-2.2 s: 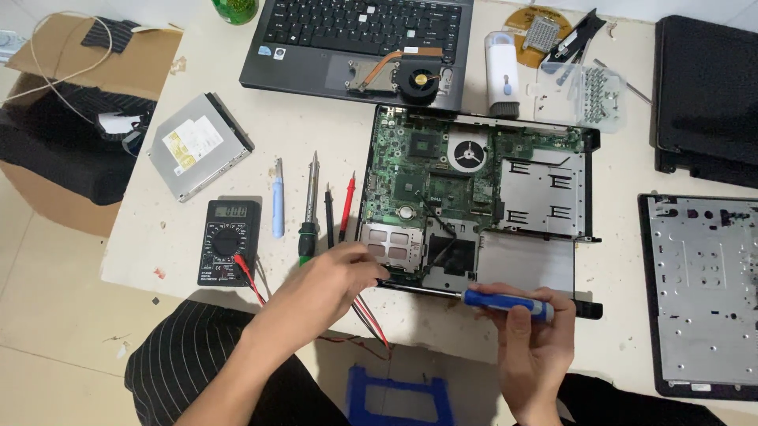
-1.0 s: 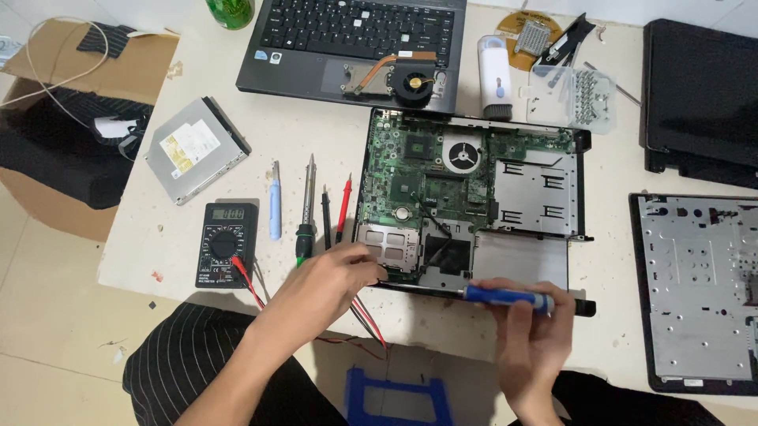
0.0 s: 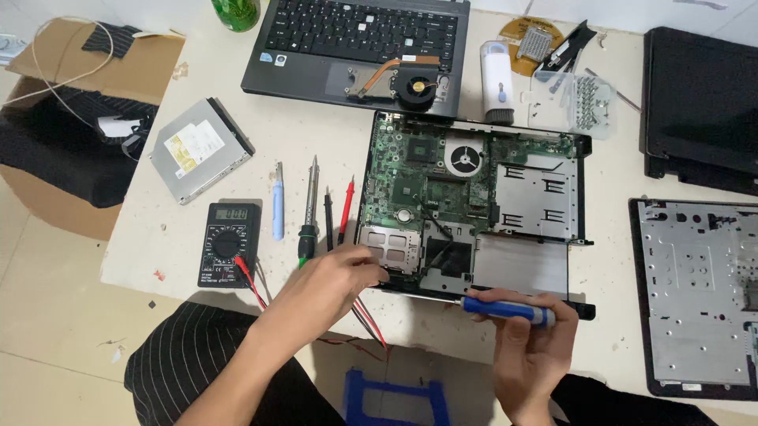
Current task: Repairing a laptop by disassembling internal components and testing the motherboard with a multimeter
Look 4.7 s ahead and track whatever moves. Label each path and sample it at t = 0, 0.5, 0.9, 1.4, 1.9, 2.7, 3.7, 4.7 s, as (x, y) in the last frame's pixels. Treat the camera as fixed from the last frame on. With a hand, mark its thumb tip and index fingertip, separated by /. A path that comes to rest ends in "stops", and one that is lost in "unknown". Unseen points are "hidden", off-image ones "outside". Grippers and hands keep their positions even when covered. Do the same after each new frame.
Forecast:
blue-handled screwdriver: (477, 305) (457, 328) (471, 313) (473, 303) (466, 292) (459, 298) (466, 276) (394, 273)
left hand: (346, 281)/(377, 285) (354, 280)/(380, 281) (358, 277)/(376, 284) (365, 278)/(379, 282) (350, 270)/(359, 271) (340, 269)/(349, 266) (415, 345)/(399, 283) (407, 313)/(405, 282)
right hand: (520, 316)/(527, 304) (488, 351)/(505, 337) (509, 329)/(518, 319) (514, 313)/(514, 306) (520, 306)/(522, 293) (513, 317)/(524, 301) (519, 293)/(544, 279) (410, 291)/(422, 252)

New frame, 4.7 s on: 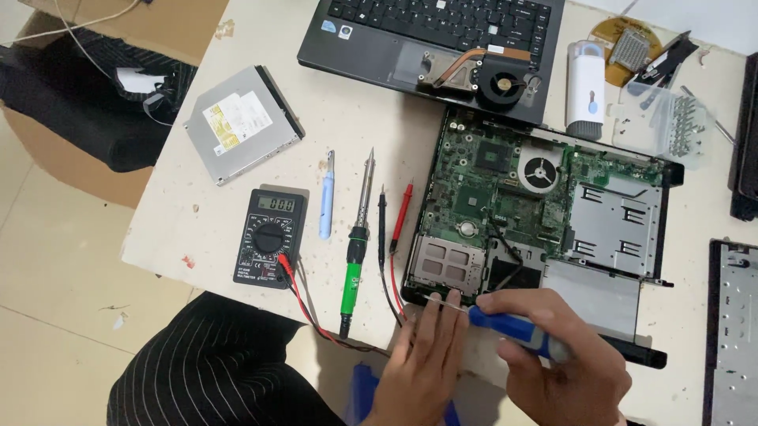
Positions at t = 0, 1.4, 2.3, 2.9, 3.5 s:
blue-handled screwdriver: (493, 321) (441, 315) (458, 311) (453, 327) (476, 324)
left hand: (467, 346)/(466, 310) (450, 338)/(448, 305) (458, 310)/(459, 291) (474, 331)/(470, 289) (469, 351)/(486, 306)
right hand: (511, 346)/(535, 304) (444, 321)/(443, 287) (454, 335)/(466, 310) (458, 350)/(467, 317) (453, 337)/(462, 327)

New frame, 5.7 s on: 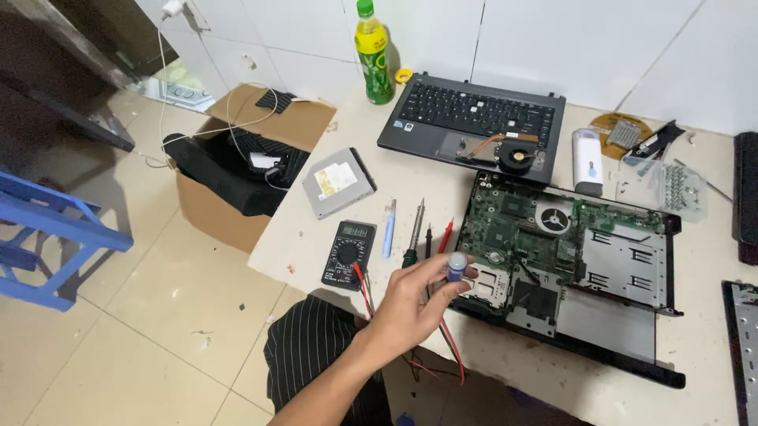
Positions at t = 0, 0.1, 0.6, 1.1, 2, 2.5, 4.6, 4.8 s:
blue-handled screwdriver: (455, 273) (457, 272) (455, 272) (467, 269) (470, 263) (470, 265) (464, 284) (454, 281)
left hand: (461, 284)/(471, 258) (463, 287)/(474, 256) (467, 285)/(476, 254) (483, 287)/(474, 265) (468, 272)/(473, 270) (480, 282)/(485, 261) (477, 290)/(475, 270) (463, 285)/(467, 261)

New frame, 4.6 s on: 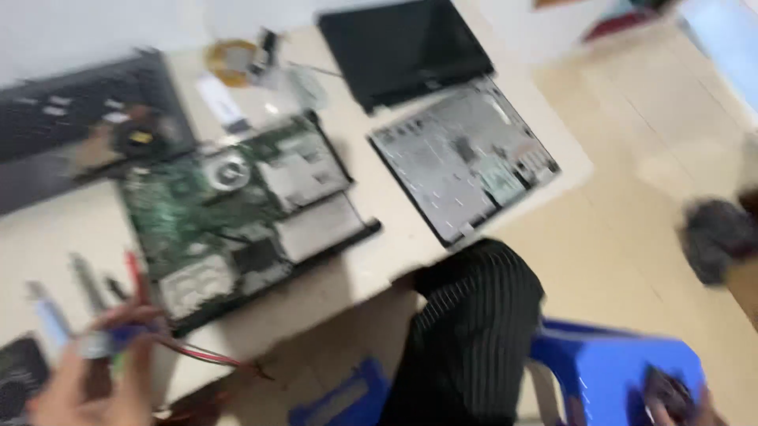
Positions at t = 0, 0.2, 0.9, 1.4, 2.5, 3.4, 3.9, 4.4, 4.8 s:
blue-handled screwdriver: (123, 336) (128, 334) (120, 338) (111, 335) (76, 358) (138, 320) (145, 311) (201, 213) (267, 193)
left hand: (143, 328)/(130, 309) (144, 326)/(127, 301) (133, 328)/(116, 308) (104, 336)/(87, 309) (113, 348)/(98, 337) (153, 327)/(152, 302) (133, 324)/(154, 292) (136, 273)/(148, 247) (192, 233)/(196, 230)

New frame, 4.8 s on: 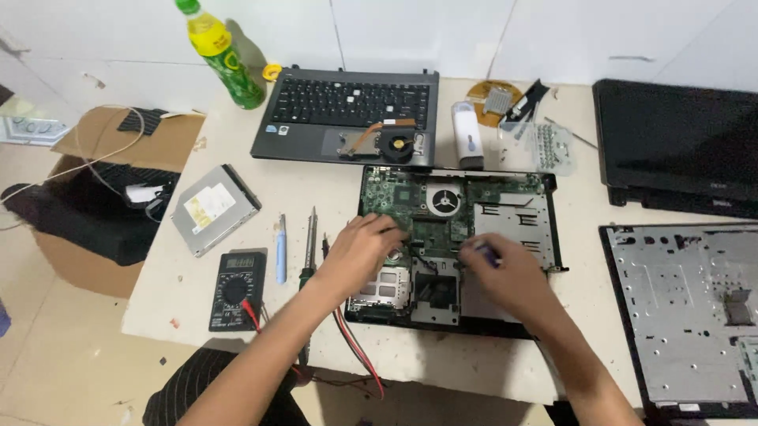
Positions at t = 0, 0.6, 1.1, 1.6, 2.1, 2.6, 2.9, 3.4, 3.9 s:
blue-handled screwdriver: (483, 253) (408, 257) (401, 260) (401, 261) (401, 262) (397, 261) (396, 264) (402, 268) (498, 279)
left hand: (397, 247)/(400, 245) (359, 250)/(365, 250) (353, 251)/(358, 250) (353, 254)/(358, 251) (355, 258)/(360, 253) (357, 257)/(363, 255) (356, 259)/(355, 256) (346, 257)/(353, 256) (342, 252)/(350, 252)
right hand: (462, 254)/(464, 254) (392, 253)/(391, 252) (389, 257)/(388, 260) (389, 259)/(390, 262) (389, 258)/(392, 267) (385, 259)/(396, 271) (384, 261)/(394, 270) (392, 266)/(394, 253) (471, 273)/(472, 261)

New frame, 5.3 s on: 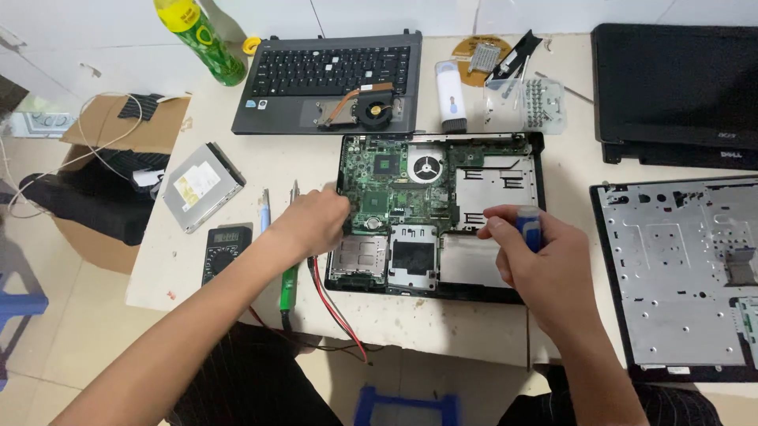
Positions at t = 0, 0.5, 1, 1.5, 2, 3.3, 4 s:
blue-handled screwdriver: (529, 234) (476, 244) (474, 251) (496, 256) (526, 244) (675, 260) (640, 260)
left hand: (333, 234)/(336, 223) (338, 224)/(342, 221) (341, 220)/(348, 220) (340, 228)/(340, 229) (343, 227)/(346, 228) (396, 247)/(396, 236) (393, 232)/(399, 221)
right hand: (493, 219)/(485, 216) (440, 245)/(443, 236) (446, 248)/(446, 241) (463, 247)/(460, 246) (491, 234)/(487, 231) (634, 232)/(628, 228) (685, 209)/(631, 200)

